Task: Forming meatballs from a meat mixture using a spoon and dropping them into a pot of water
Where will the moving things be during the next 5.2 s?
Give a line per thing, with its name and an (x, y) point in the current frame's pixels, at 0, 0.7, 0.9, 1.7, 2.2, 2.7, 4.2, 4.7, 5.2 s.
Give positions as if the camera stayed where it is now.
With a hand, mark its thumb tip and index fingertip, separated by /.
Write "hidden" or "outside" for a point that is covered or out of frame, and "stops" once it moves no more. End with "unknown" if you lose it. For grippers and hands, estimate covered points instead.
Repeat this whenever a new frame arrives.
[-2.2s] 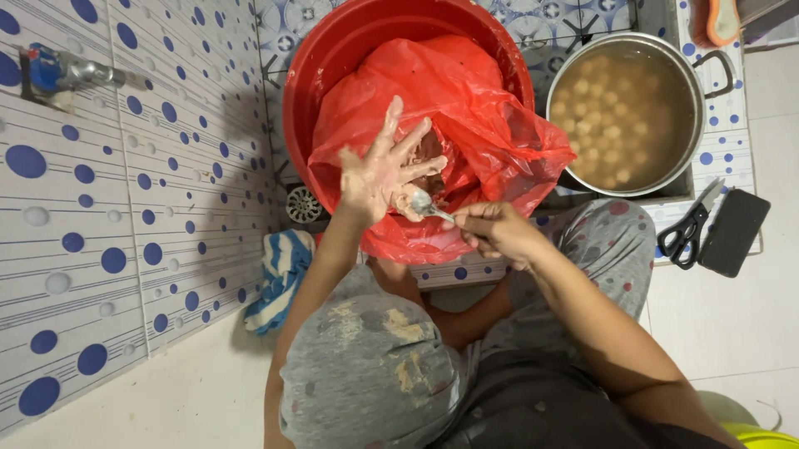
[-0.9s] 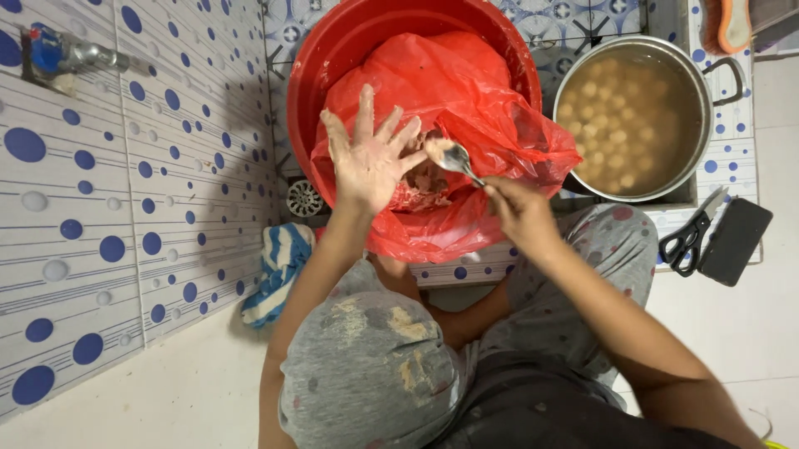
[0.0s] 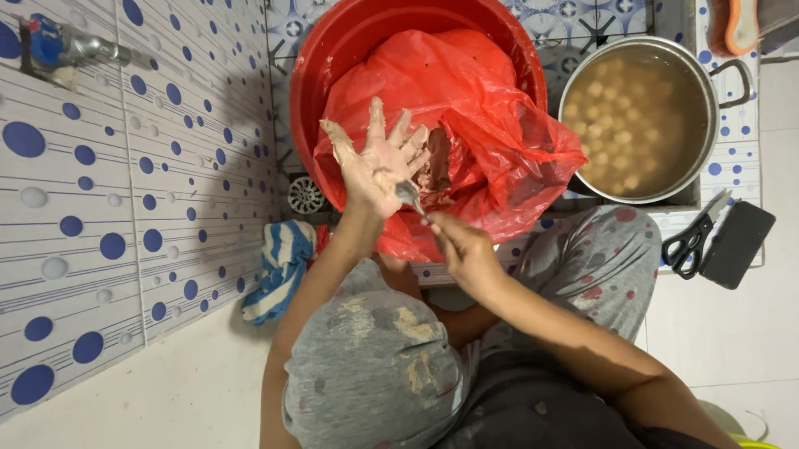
metal spoon: (415, 202) (449, 169) (460, 163) (461, 174) (450, 183) (471, 142) (466, 139) (460, 147) (456, 176)
left hand: (318, 131)/(374, 97) (375, 122)/(393, 103) (414, 161)/(446, 129) (428, 167)/(451, 149) (406, 181)/(429, 147) (413, 185)/(444, 172) (423, 199)/(431, 195) (421, 202)/(431, 221) (428, 194)/(429, 198)
right hand: (428, 231)/(419, 220) (469, 192)/(458, 197) (479, 180)/(468, 177) (479, 187)/(471, 187) (476, 197)/(467, 195) (496, 159)/(494, 174) (489, 152)/(485, 146) (484, 168)/(476, 163) (483, 195)/(474, 189)

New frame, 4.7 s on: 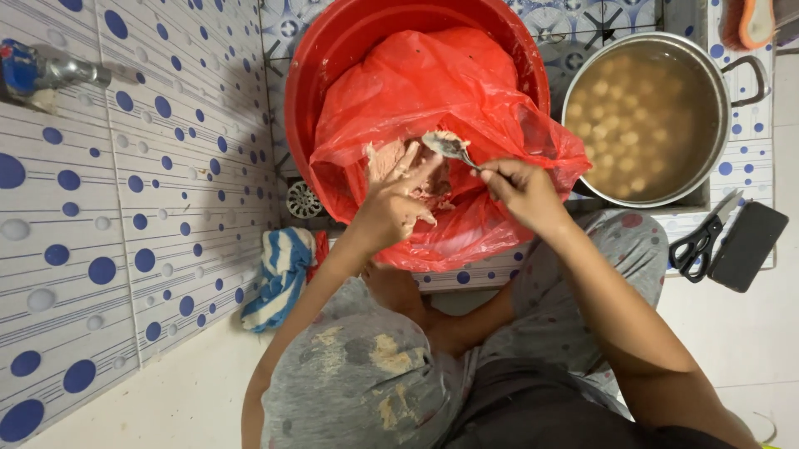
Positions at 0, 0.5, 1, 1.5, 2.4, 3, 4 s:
metal spoon: (459, 153) (456, 183) (458, 171) (444, 191) (484, 172) (441, 203) (425, 210)
left hand: (420, 211)/(430, 230) (427, 202)/(429, 206) (425, 208)/(431, 208) (422, 220)/(439, 240) (430, 185)/(432, 153) (410, 176)/(398, 134) (386, 132)/(408, 116)
right hand: (484, 175)/(476, 170) (483, 203)/(474, 197) (482, 188)/(474, 186) (479, 209)/(459, 201) (504, 201)/(495, 194) (461, 226)/(452, 220) (451, 225)/(440, 228)

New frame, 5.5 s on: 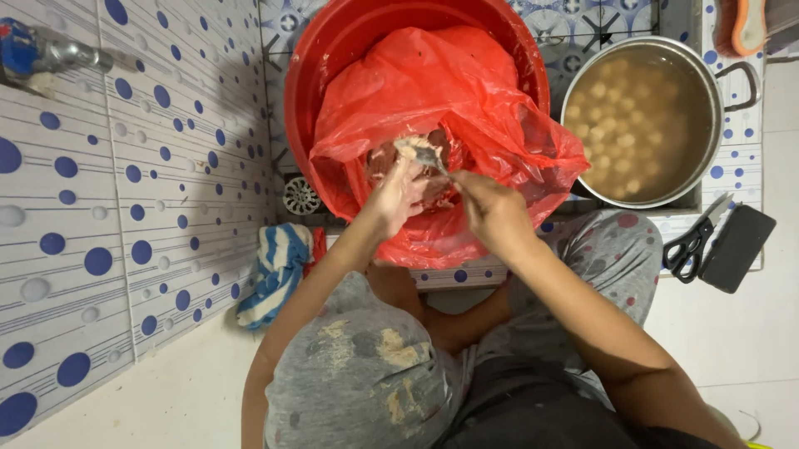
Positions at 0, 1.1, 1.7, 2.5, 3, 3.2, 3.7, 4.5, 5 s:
metal spoon: (438, 166) (436, 183) (454, 169) (451, 169) (453, 171) (447, 154) (445, 181) (435, 160) (419, 152)
left hand: (401, 150)/(425, 158) (366, 132)/(372, 108) (408, 170)/(430, 162) (395, 168)/(423, 145) (429, 177)/(440, 157) (385, 188)/(413, 149) (414, 182)/(422, 158) (379, 162)/(373, 159) (368, 158)/(371, 153)
right hand: (458, 192)/(450, 182) (457, 212)/(446, 213) (472, 189)/(462, 184) (474, 190)/(465, 186) (464, 190)/(459, 181) (467, 185)/(460, 170) (472, 195)/(465, 195) (458, 181)/(453, 172) (445, 173)/(438, 167)

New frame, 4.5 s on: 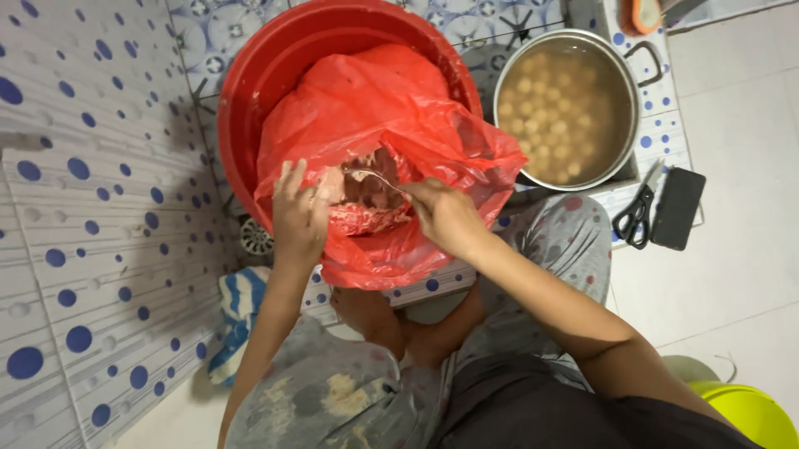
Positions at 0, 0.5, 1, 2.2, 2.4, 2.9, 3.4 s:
red plastic bag: (381, 162) (381, 162) (381, 162) (374, 177) (365, 170) (366, 164) (356, 165)
left hand: (325, 192)/(319, 189) (312, 191)/(315, 185) (294, 195)/(306, 185) (209, 221)/(204, 187) (210, 219)/(212, 186) (215, 224)/(245, 220) (222, 219)/(253, 213)
right hand: (407, 197)/(401, 189) (396, 189)/(389, 184) (381, 193)/(382, 182) (399, 257)/(386, 225) (405, 259)/(404, 255) (426, 247)/(403, 220) (309, 245)/(302, 223)

